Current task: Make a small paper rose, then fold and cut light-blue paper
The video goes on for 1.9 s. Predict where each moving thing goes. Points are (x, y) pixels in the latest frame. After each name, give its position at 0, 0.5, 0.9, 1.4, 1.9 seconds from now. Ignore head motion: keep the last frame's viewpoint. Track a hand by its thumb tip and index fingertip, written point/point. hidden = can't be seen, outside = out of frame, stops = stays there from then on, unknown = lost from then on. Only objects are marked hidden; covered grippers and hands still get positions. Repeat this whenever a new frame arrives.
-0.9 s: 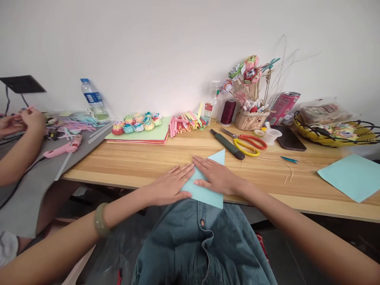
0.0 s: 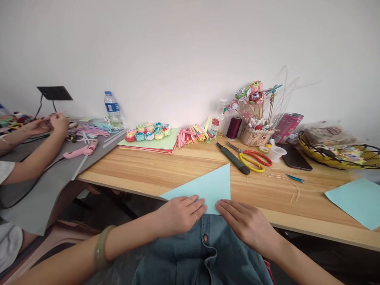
light-blue paper sheet: (208, 190) (211, 189) (203, 185) (213, 188) (207, 180)
left hand: (197, 216)/(205, 207) (207, 187)/(199, 192) (177, 176)/(175, 164) (201, 210)/(204, 189) (193, 183)/(196, 168)
right hand: (227, 214)/(216, 207) (220, 207)/(206, 200) (235, 194)/(226, 192) (238, 199)/(216, 189) (231, 195)/(224, 196)

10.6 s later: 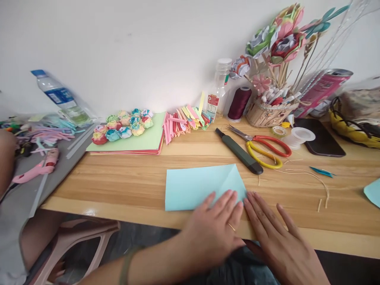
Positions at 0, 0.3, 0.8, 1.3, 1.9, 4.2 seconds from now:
light-blue paper sheet: (203, 188) (205, 187) (206, 188) (225, 218) (214, 191) (218, 139)
left hand: (242, 240)/(239, 203) (216, 243)/(209, 209) (152, 225)/(157, 210) (206, 221)/(221, 219) (194, 191)/(200, 190) (208, 127)/(217, 125)
right hand: (249, 236)/(245, 202) (257, 229)/(244, 202) (255, 230)/(244, 206) unknown

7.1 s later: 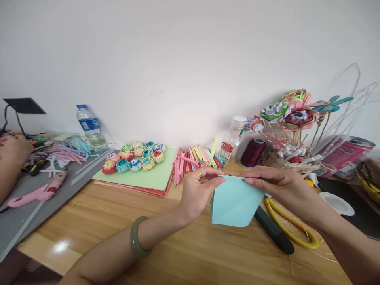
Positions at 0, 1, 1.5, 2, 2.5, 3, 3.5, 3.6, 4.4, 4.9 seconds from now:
light-blue paper sheet: (235, 201) (230, 193) (230, 232) (219, 241) (217, 240) (217, 241) (216, 241) (216, 240) (220, 243) (219, 239)
dark green utility knife: (270, 225) (270, 225) (270, 225) (270, 225) (270, 225) (270, 225) (270, 225) (270, 225) (253, 209) (292, 232)
left hand: (226, 177)/(222, 174) (217, 183)/(212, 180) (210, 215)/(206, 214) (210, 279)/(207, 282) (204, 277)/(205, 280) (197, 277)/(204, 284) (210, 256)/(210, 248) (208, 258)/(210, 243) (221, 266)/(212, 238) (229, 258)/(235, 236)
right hand: (245, 180)/(237, 178) (250, 190)/(250, 190) (268, 225)/(257, 230) (263, 281)/(242, 265) (229, 282)/(215, 237) outside/(217, 237) (229, 246)/(215, 225) (229, 246)/(217, 221) (249, 209)/(252, 195) (294, 245)/(281, 210)

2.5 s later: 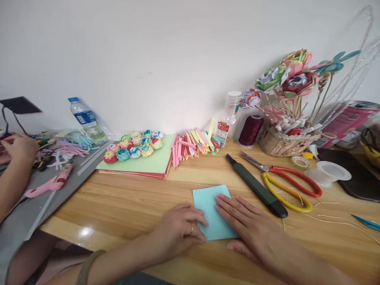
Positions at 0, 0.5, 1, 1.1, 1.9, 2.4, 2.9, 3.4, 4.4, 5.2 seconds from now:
dark green utility knife: (257, 187) (257, 187) (257, 187) (257, 187) (247, 179) (278, 191) (310, 268) (295, 284) (295, 277) hidden
left hand: (203, 240)/(205, 243) (197, 241)/(205, 246) (209, 225)/(210, 218) (208, 227)/(210, 215) (220, 232)/(212, 210) (227, 225)/(233, 208) (221, 225)/(236, 206) (242, 223)/(235, 193) unknown
right hand: (226, 243)/(213, 208) (233, 255)/(215, 208) (227, 215)/(213, 199) (227, 216)/(215, 195) (247, 183)/(250, 171) (287, 208)/(276, 180) outside/(302, 251) outside/(285, 272) outside/(286, 267) unknown

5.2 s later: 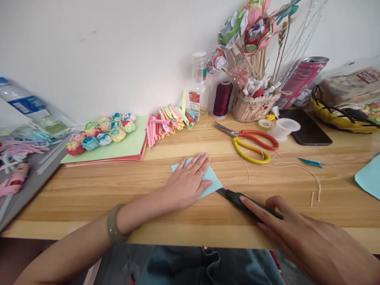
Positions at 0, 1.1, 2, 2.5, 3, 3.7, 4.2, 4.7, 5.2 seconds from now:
dark green utility knife: hidden (242, 192) (226, 170) (222, 150) (230, 163) (257, 170) (253, 211) (250, 207) (243, 199)
left hand: (213, 182)/(210, 160) (213, 182)/(210, 160) (212, 182)/(203, 156) (182, 156)/(185, 145) (190, 216)/(195, 177) (199, 194)/(195, 182) (199, 201)/(199, 175) (199, 194)/(208, 172) (198, 180)/(210, 175)

